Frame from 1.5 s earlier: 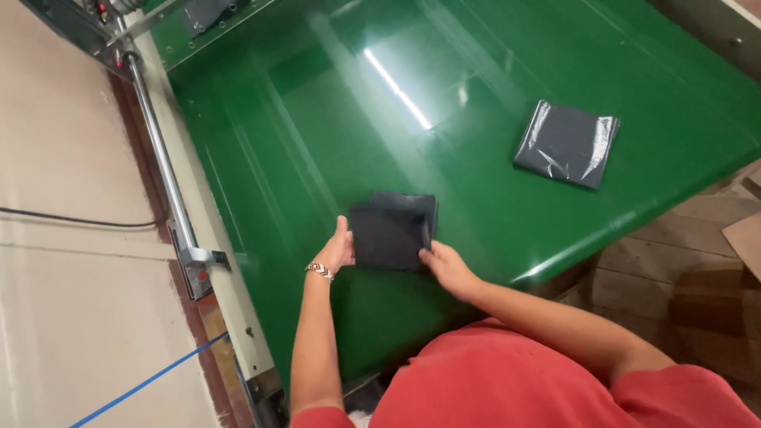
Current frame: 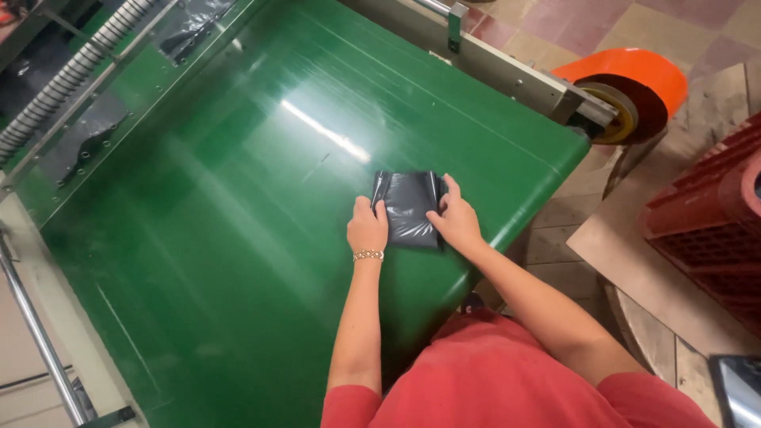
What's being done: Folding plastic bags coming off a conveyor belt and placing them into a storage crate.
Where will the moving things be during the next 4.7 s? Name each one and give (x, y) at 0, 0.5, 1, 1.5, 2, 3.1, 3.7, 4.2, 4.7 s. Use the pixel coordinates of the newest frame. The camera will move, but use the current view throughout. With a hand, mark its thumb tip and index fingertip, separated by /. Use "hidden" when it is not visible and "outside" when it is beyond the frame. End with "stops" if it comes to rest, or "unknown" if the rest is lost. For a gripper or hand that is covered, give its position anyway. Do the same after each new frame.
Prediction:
black plastic bag: (408, 209) (416, 218) (427, 316) (608, 361) outside outside hidden hidden hidden
left hand: (381, 202)/(371, 206) (398, 210)/(383, 200) (407, 319)/(406, 315) (580, 377)/(561, 309) outside outside (677, 400)/(672, 368) (472, 413)/(461, 391) outside/(371, 420)
right hand: (428, 214)/(446, 176) (430, 226)/(436, 174) (439, 321)/(430, 288) (672, 372)/(665, 342) outside outside unknown

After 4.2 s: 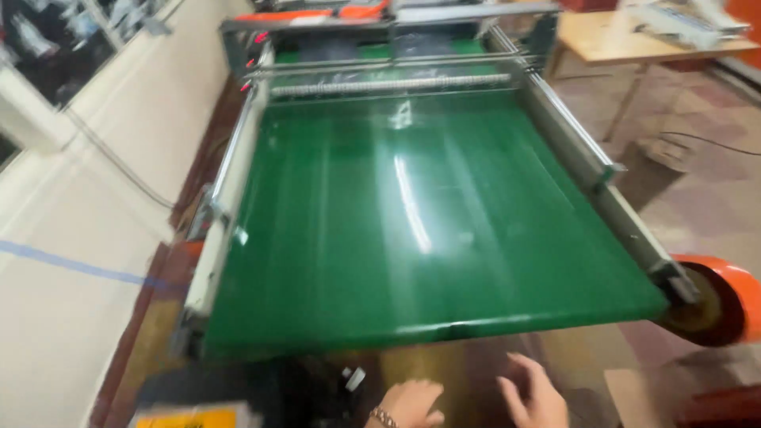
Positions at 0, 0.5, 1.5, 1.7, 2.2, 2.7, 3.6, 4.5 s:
black plastic bag: (323, 50) (323, 50) (323, 50) (323, 50) (323, 50) (312, 221) stops
left hand: (434, 413)/(434, 396) (355, 383)/(353, 359) (384, 321)/(374, 297) (378, 343)/(364, 303) (372, 336)/(355, 298) (356, 292)/(352, 288) (353, 305)/(345, 293) (350, 296)/(347, 291)
right hand: (508, 383)/(515, 359) (431, 340)/(429, 320) (404, 264)/(406, 253) (395, 281)/(398, 268) (386, 283)/(392, 275) (388, 296)/(396, 275) (370, 282)/(386, 261) (370, 289)/(367, 251)

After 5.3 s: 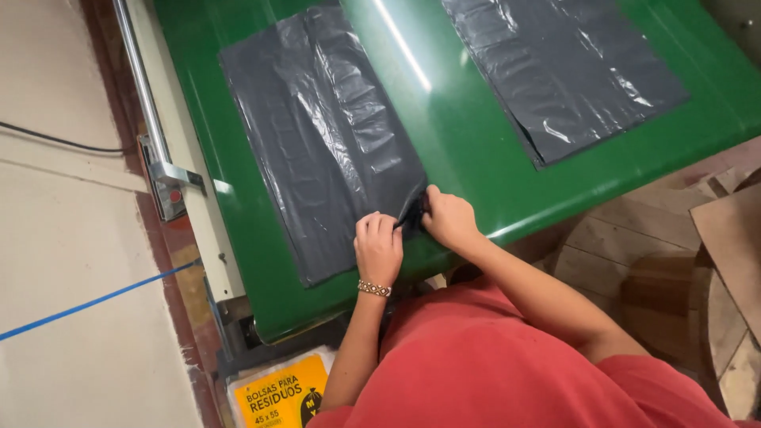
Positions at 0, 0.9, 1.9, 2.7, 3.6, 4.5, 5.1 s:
black plastic bag: (323, 145) (334, 143) (354, 164) (343, 179) (355, 194) (385, 194) (385, 201)
black plastic bag: (559, 57) (559, 57) (559, 57) (559, 57) (559, 57) (559, 57) (532, 36)
left hand: (401, 229)/(395, 225) (322, 270)/(326, 258) (276, 147)/(267, 148) (254, 206)/(287, 195) (356, 219)/(320, 194) (348, 194)/(347, 202) (515, 170)/(513, 134)
right hand: (426, 217)/(432, 205) (419, 205)/(413, 209) (376, 95)/(380, 73) (409, 173)/(398, 170) (372, 195)/(373, 152) (406, 199)/(400, 204) (645, 88)/(685, 76)

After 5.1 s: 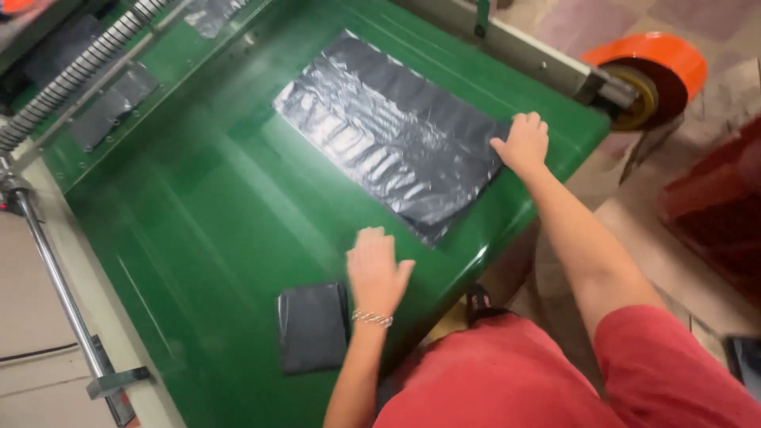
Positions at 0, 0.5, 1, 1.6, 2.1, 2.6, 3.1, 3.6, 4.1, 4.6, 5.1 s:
black plastic bag: (390, 134) (392, 137) (413, 147) (426, 189) (430, 190) (422, 193) (425, 200) (435, 190) (450, 189) (463, 176) (378, 247)
left hand: (407, 262)/(387, 237) (475, 228)/(440, 201) (437, 242)/(435, 234) (354, 164)/(346, 166) (359, 163)/(340, 157) (345, 192)/(376, 178) (364, 230)/(359, 222) (427, 242)/(422, 245) (409, 157)/(419, 182) (433, 168)/(422, 166) (335, 268)/(315, 260)
right hand: (490, 146)/(513, 128) (489, 145)/(498, 136) (516, 137)/(501, 132) (439, 117)/(445, 111) (414, 119)/(411, 91) (441, 126)/(432, 120) (490, 164)/(484, 164) (457, 231)/(432, 205) (478, 188)/(470, 190) (481, 179)/(475, 176) (388, 252)/(384, 235)

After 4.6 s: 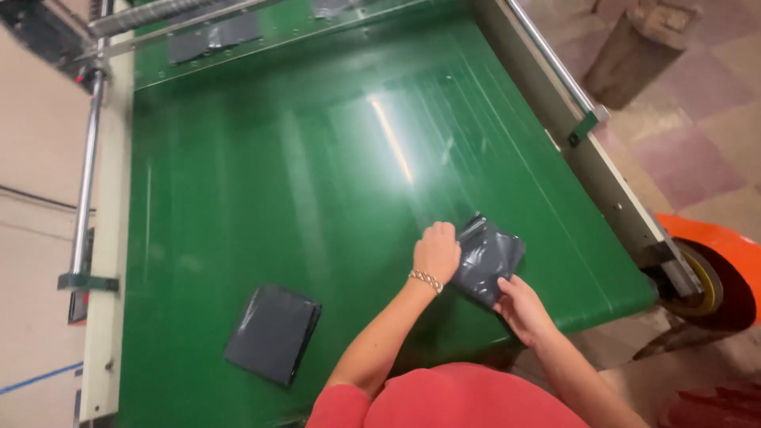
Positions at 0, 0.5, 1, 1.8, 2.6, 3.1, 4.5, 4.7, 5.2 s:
black plastic bag: (485, 262) (345, 301) (279, 319) (332, 388) outside outside hidden hidden hidden
black plastic bag: hidden hidden hidden hidden hidden hidden (216, 291) (218, 284) (223, 277)
left hand: (458, 246)/(449, 239) (312, 300)/(298, 285) (260, 307)/(245, 296) (323, 375)/(313, 372) outside outside (303, 390)/(298, 369) (294, 375)/(296, 362) (264, 391)/(237, 374)
right hand: (499, 281)/(495, 273) (372, 306)/(377, 287) (293, 323)/(303, 312) (345, 394)/(357, 342) outside outside (316, 360)/(312, 334) (326, 355)/(290, 327) (286, 331)/(280, 341)

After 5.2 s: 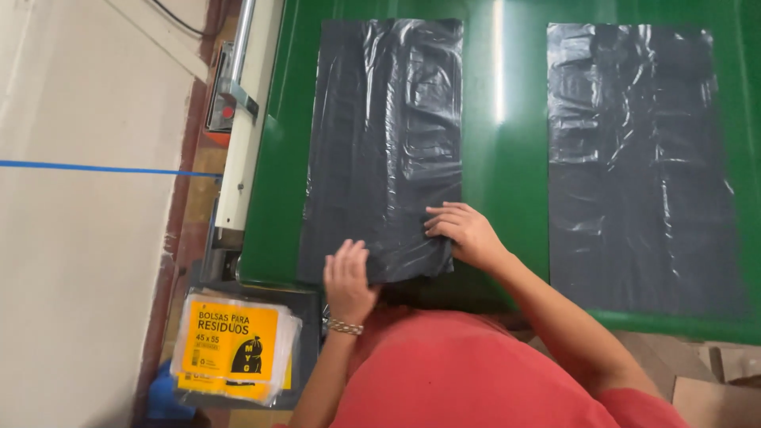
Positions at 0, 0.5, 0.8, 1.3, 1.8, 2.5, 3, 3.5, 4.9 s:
black plastic bag: (384, 152) (409, 184) (414, 175) (414, 160) (419, 161) (408, 189) (407, 190) (412, 218) (401, 213)
black plastic bag: (642, 166) (642, 166) (642, 166) (642, 166) (642, 166) (642, 166) (642, 166) (642, 166) (596, 179)
left hand: (381, 276)/(365, 252) (317, 283)/(328, 270) (347, 143)/(343, 135) (364, 98)/(353, 90) (340, 118)/(381, 134) (352, 173)/(338, 147) (384, 218)/(372, 172) (386, 263)/(377, 257) (667, 210)/(665, 163)
right hand: (438, 232)/(430, 239) (481, 285)/(469, 277) (487, 173)/(492, 175) (473, 106)/(489, 78) (461, 125)/(464, 114) (454, 230)/(456, 215) (438, 204)/(470, 164) (381, 265)/(375, 253) (681, 272)/(735, 286)

